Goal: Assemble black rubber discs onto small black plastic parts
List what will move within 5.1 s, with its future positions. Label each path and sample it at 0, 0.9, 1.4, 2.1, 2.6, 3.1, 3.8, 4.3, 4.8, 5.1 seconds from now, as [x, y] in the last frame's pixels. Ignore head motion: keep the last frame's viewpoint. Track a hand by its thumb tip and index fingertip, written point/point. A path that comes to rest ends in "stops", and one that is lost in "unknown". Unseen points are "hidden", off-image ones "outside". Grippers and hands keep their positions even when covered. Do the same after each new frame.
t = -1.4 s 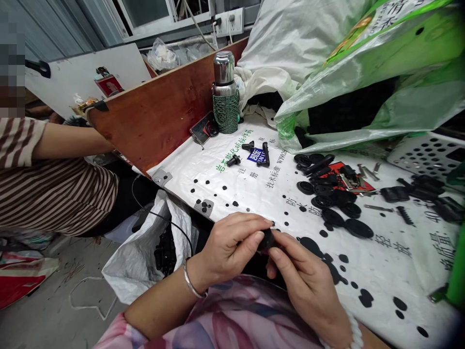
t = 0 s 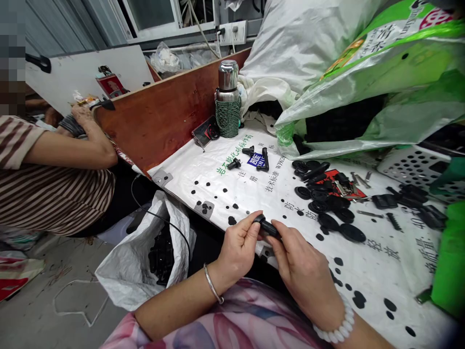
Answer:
black plastic part with round rubber disc: [267, 227] [267, 226] [272, 234] [278, 248] [296, 254] [301, 250] [302, 257] [302, 253] [308, 257] [299, 247]
left hand: [258, 223]/[263, 213] [258, 223]/[262, 212] [265, 236]/[268, 218] [289, 270]/[303, 233] [322, 287]/[308, 236] [314, 274]/[321, 226] [329, 293]/[321, 236] [333, 283]/[311, 227] [308, 256]/[330, 239] [289, 239]/[307, 228]
right hand: [270, 237]/[271, 221] [273, 233]/[272, 233] [274, 241]/[270, 237] [284, 251]/[273, 255] [298, 261]/[295, 242] [302, 253]/[297, 237] [304, 262]/[306, 245] [302, 259]/[307, 247] [303, 259]/[306, 245] [303, 254]/[300, 241]

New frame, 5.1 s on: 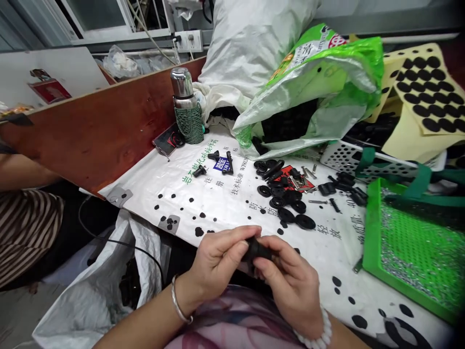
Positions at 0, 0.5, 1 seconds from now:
black plastic part with round rubber disc: [256, 251] [249, 233] [242, 232]
left hand: [246, 246]/[260, 232] [236, 231]/[246, 216] [235, 238]/[239, 214]
right hand: [261, 257]/[257, 245] [249, 240]/[247, 229] [247, 239]/[240, 223]

